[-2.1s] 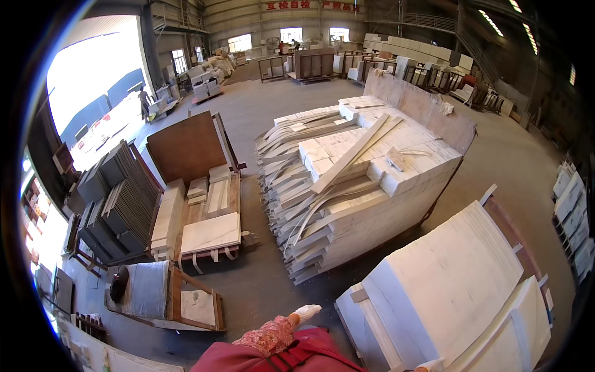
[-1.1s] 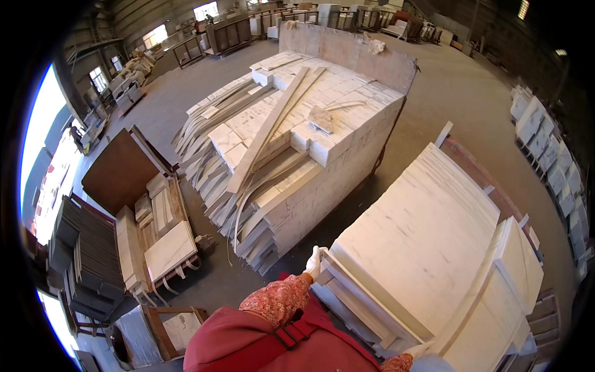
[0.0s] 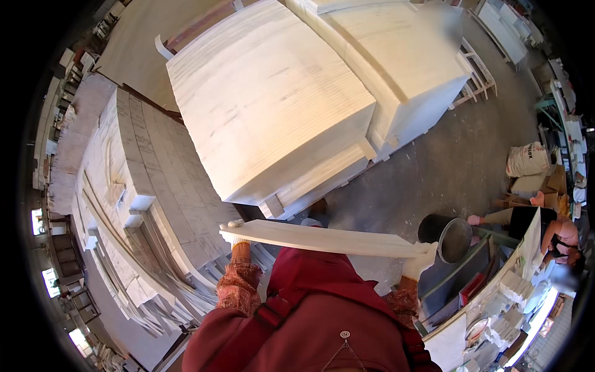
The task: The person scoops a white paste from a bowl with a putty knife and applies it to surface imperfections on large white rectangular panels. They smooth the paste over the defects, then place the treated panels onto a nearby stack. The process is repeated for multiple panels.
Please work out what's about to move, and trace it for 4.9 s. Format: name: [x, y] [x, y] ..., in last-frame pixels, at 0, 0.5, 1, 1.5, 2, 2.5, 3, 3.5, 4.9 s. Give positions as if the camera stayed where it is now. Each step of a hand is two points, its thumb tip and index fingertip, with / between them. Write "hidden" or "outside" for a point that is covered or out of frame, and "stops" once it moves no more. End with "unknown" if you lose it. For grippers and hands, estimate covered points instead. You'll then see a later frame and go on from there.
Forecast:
white veined marble panel: [327, 241] [344, 292] [376, 329] [393, 341] [403, 350] [417, 337] [414, 342] [416, 339] [424, 344]
left hand: [219, 225]/[231, 224] [299, 196]/[306, 210] [418, 259]/[412, 270] [419, 286]/[416, 295] [407, 313]/[405, 315] [434, 323]/[424, 315] [410, 343]/[412, 338] [402, 339]/[396, 330] [401, 343]/[396, 335]
right hand: [434, 243]/[423, 252] [392, 371]/[387, 368] outside outside outside [457, 366]/[452, 360] [450, 370]/[451, 367] outside outside

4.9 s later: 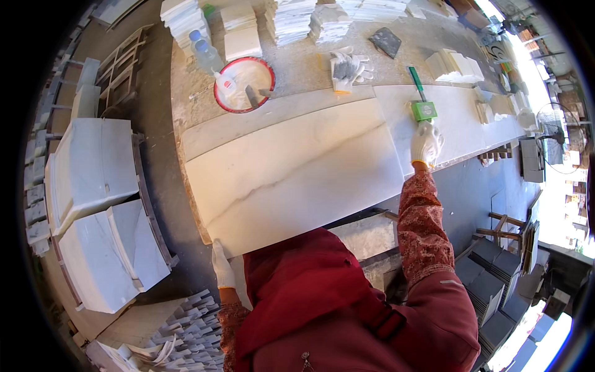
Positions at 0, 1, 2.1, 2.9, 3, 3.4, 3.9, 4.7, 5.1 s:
off-white wiping glove rag: [429, 138] [254, 140] [208, 244] [436, 222] [420, 226] [379, 225] [386, 173] [335, 114] [257, 196]
left hand: [214, 242]/[222, 237] [219, 240]/[227, 234] [205, 241]/[217, 230] [240, 237]/[220, 223] [269, 231]/[254, 210] [367, 219]/[371, 195] [200, 175]/[182, 166] [204, 194]/[187, 188] [200, 192]/[186, 185]
right hand: [419, 127]/[426, 127] [251, 154]/[249, 128] [221, 253]/[207, 246] [437, 215]/[437, 209] [429, 218]/[425, 212] [388, 223]/[387, 213] [383, 192]/[382, 179] [334, 118]/[339, 101] [265, 211]/[258, 194]

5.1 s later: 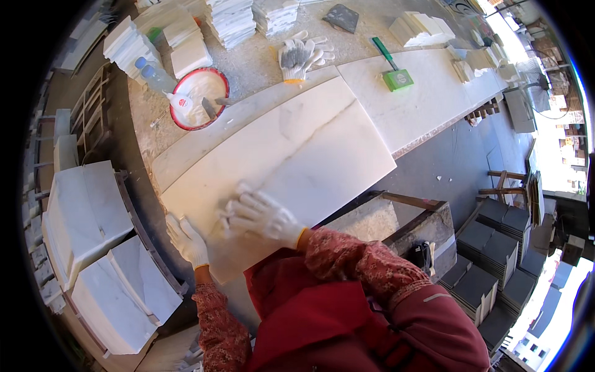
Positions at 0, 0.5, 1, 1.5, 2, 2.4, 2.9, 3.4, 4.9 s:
off-white wiping glove rag: [237, 212] [335, 119] [166, 201] [287, 203] [404, 111] stops
small white glue bottle: [180, 101] [180, 101] [180, 101] [180, 101] [180, 101] [180, 101] [180, 104] [179, 105] [225, 198]
flat metal putty knife: [209, 108] [209, 108] [209, 108] [209, 108] [209, 108] [209, 108] [209, 108] [209, 108] [221, 93]
left hand: [184, 220]/[169, 215] [184, 219]/[167, 216] [212, 297]/[208, 299] [223, 271]/[214, 271] [222, 231]/[199, 222] [171, 159]/[149, 158] [184, 97]/[175, 99] [189, 98]/[183, 99] [240, 195]/[228, 190]
right hand: [250, 225]/[238, 209] [325, 140]/[334, 121] [180, 207]/[164, 196] [302, 219]/[284, 212] [355, 102]/[352, 85] [239, 96]/[244, 81] [219, 103]/[226, 91] [228, 91]/[229, 87] [230, 100]/[230, 97]

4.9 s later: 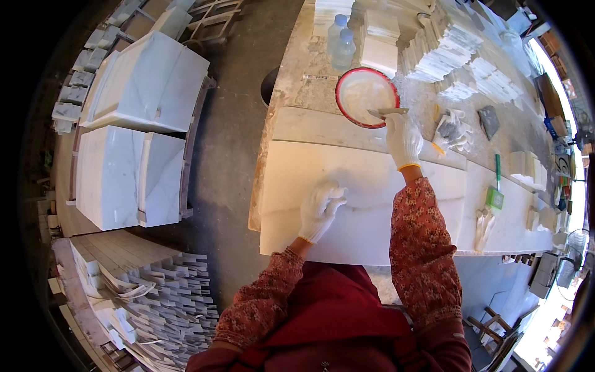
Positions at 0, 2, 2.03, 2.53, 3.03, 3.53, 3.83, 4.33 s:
small white glue bottle: [333, 193] [323, 189] [324, 187] [347, 193] [398, 224] [419, 238] [423, 238] [427, 236]
flat metal putty knife: [390, 112] [383, 133] [386, 135] [432, 245] [445, 255] [438, 243] [444, 237] [440, 278]
left hand: [341, 199]/[335, 188] [330, 194]/[325, 177] [331, 194]/[326, 176] [350, 196]/[347, 180] [400, 231]/[399, 214] [416, 242]/[426, 232] [421, 244]/[432, 235] [429, 242]/[437, 240]
right hand: [390, 121]/[389, 117] [388, 134]/[386, 131] [390, 137]/[387, 133] [434, 252]/[433, 247] [445, 262]/[447, 259] [440, 247]/[442, 249] [447, 242]/[448, 243] [440, 285]/[437, 284]

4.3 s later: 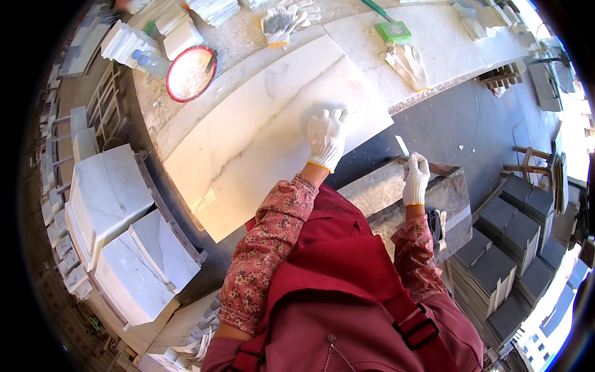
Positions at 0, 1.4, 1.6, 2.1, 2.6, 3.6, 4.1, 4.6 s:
small white glue bottle: [335, 119] [320, 130] [322, 129] [324, 128] [323, 127] [322, 126] [298, 121] [248, 145]
flat metal putty knife: [403, 147] [351, 108] [353, 108] [360, 104] [360, 102] [360, 104] [337, 138] [407, 87]
left hand: [345, 123]/[354, 114] [329, 136]/[316, 122] [330, 135]/[317, 121] [334, 136]/[321, 122] [333, 135]/[319, 120] [331, 133]/[318, 119] [307, 125]/[291, 114] [256, 144]/[244, 134]
right hand: [413, 154]/[411, 155] [369, 109]/[368, 108] [371, 111]/[369, 109] [369, 118]/[365, 102] [371, 117]/[366, 101] [373, 119]/[365, 103] [339, 151]/[331, 159] [409, 102]/[410, 101]

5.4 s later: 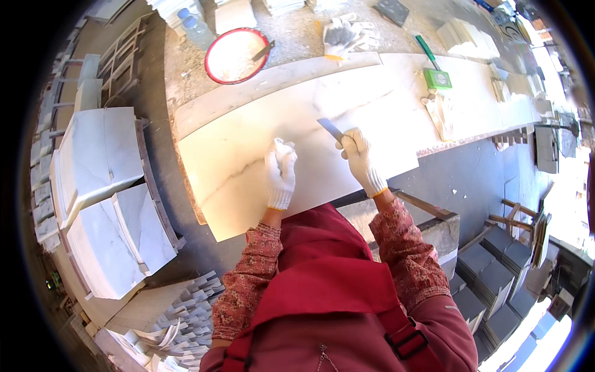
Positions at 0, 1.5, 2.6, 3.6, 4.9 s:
small white glue bottle: [282, 151] [277, 153] [319, 147] [368, 146] [336, 156]
flat metal putty knife: [331, 129] [291, 98] [402, 157] [418, 181] [386, 144]
left hand: [290, 155]/[280, 141] [283, 156]/[280, 148] [329, 153]/[321, 139] [375, 151]/[383, 147] [345, 164]/[338, 148]
right hand: [344, 142]/[343, 140] [311, 99]/[307, 101] [412, 168]/[412, 165] [426, 191]/[422, 191] [402, 151]/[402, 150]

